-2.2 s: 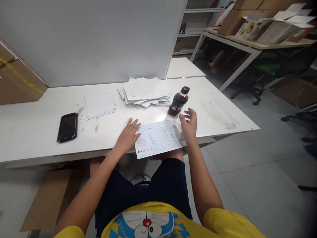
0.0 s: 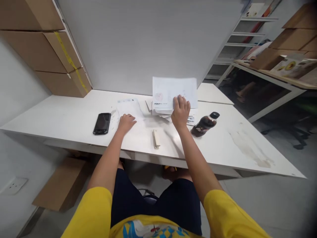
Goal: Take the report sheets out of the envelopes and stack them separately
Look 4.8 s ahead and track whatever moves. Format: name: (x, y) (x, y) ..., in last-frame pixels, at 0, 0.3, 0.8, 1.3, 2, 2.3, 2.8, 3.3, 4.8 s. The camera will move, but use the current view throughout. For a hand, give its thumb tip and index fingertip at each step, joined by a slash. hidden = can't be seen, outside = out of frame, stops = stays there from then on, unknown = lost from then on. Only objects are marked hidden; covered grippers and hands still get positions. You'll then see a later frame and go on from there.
light blue report with red stamp: (174, 93) (169, 105) (174, 104) stops
white sheet with printed heading: (130, 113) (131, 113) (151, 148) (166, 153) (193, 151) (198, 138) (184, 137) hidden hidden
white printed form: hidden hidden (131, 115) (131, 115) (141, 119) (185, 155) (189, 160) (209, 144) (174, 155)
left hand: (135, 122)/(135, 120) (136, 123)/(136, 120) (133, 133)/(136, 138) (137, 131)/(138, 134) (130, 123)/(130, 125) (167, 152)/(161, 147) (176, 157)/(177, 152) (181, 151)/(172, 139) (162, 148)/(164, 139)
right hand: (175, 110)/(174, 101) (167, 114)/(170, 107) (167, 138)/(169, 126) (184, 152)/(189, 142) (207, 151)/(213, 142) (209, 153)/(213, 147) (209, 166)/(203, 158) (234, 156)/(227, 147) (190, 154)/(192, 147)

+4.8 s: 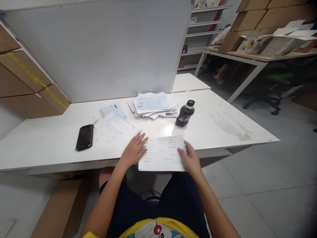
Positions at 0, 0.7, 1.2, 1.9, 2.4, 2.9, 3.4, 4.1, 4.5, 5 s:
white printed form: (161, 153) (164, 152) (164, 153) (150, 107) (152, 104) (154, 102) stops
white sheet with lines of text: (114, 128) (114, 128) (114, 128) (114, 128) (115, 129) (116, 132) (128, 115) (152, 145) (154, 150) (165, 139)
blank white sheet: hidden hidden hidden hidden hidden hidden (113, 136) (109, 138) (115, 133) (144, 144)
left hand: (149, 149)/(149, 140) (158, 134)/(157, 126) (152, 134)/(154, 129) (127, 137)/(117, 125) (127, 139)/(123, 131) (128, 140)/(126, 136) (129, 141)/(119, 128) (108, 150)/(111, 150) (111, 142)/(114, 143) (153, 179)/(167, 175)
right hand: (179, 148)/(180, 140) (178, 143)/(178, 137) (180, 144)/(179, 137) (164, 106)/(163, 101) (142, 104)/(141, 99) (122, 128)/(125, 127) (137, 118)/(136, 117) (164, 148)/(161, 143) (168, 152)/(163, 148) (172, 151)/(162, 151)

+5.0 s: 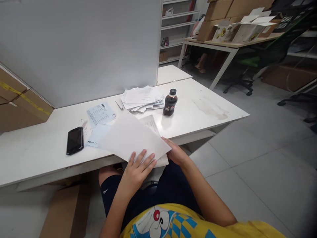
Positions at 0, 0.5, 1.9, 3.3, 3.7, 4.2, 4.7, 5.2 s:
white sheet with lines of text: (152, 129) (149, 155) hidden hidden hidden hidden hidden hidden
blank white sheet: (134, 138) (142, 153) (166, 132) (152, 146) (155, 141) (149, 107) (137, 98) (140, 98)
cream stapler: (134, 135) (134, 135) (134, 135) (132, 129) (134, 126) (134, 130) (134, 135) (134, 135)
right hand: (160, 139)/(151, 140) (168, 150)/(158, 150) (178, 129)/(178, 127) (170, 141)/(169, 135) (171, 140)/(170, 134) (170, 105)/(168, 97) (146, 96)/(147, 88) (143, 110)/(143, 116)

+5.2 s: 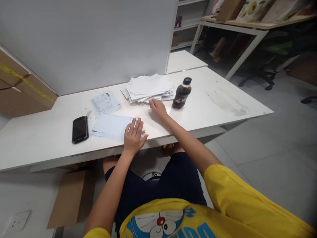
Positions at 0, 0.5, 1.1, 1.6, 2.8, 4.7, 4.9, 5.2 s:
mostly blank light blue PONY sheet: (112, 127) (113, 141) (144, 131) (153, 141) (156, 135) hidden (164, 167) hidden
light blue PONY sheet with table: (106, 103) (106, 103) (106, 103) (103, 107) (102, 109) (161, 150) (164, 143) (165, 143)
left hand: (146, 134)/(143, 121) (124, 155)/(128, 146) (113, 113)/(107, 108) (113, 115)/(103, 110) (107, 122)/(100, 115) (135, 149)/(133, 146) (140, 146)/(136, 143) (141, 144)/(134, 139)
right hand: (150, 102)/(149, 107) (148, 156)/(144, 149) (164, 131)/(163, 132) (169, 143)/(168, 142) (165, 142)/(164, 138) (176, 146)/(175, 136) unknown

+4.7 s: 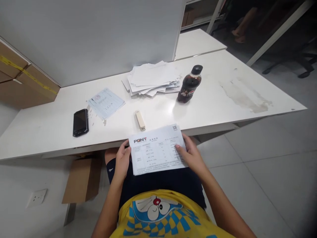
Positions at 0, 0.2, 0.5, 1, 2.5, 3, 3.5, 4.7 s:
light blue PONY sheet with table: (158, 149) (163, 142) (164, 143) (159, 141) (116, 174) (136, 81) (128, 82) (128, 82)
light blue stamped report sheets: (106, 103) (106, 103) (106, 103) (106, 103) (106, 103) (106, 103) (107, 108) (113, 107)
left hand: (132, 146)/(131, 141) (138, 142)/(135, 138) (139, 140)/(133, 134) (140, 141)/(133, 134) (103, 149)/(92, 137) (113, 117)/(107, 112) (117, 118)/(117, 116) (119, 118)/(110, 108)

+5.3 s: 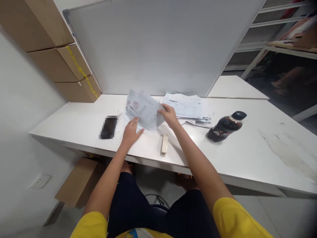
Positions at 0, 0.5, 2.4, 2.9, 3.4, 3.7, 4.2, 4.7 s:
light blue stamped report sheets: (145, 110) (156, 119) (135, 134) (157, 107) (145, 114) (142, 118) (144, 116) (165, 183)
light blue PONY cover sheet: hidden hidden (152, 116) (147, 138) stops
left hand: (142, 129)/(139, 118) (140, 126)/(137, 119) (121, 121)/(124, 122) (125, 124)/(121, 115) (132, 123)/(124, 118) (128, 123)/(122, 120) (131, 121)/(129, 120) (134, 120)/(128, 114)
right hand: (159, 110)/(157, 107) (169, 110)/(169, 108) (151, 128)/(150, 122) (170, 108)/(169, 106) (162, 116)/(160, 115) (159, 118)/(157, 116) (158, 117)/(158, 116) (188, 191)/(186, 183)

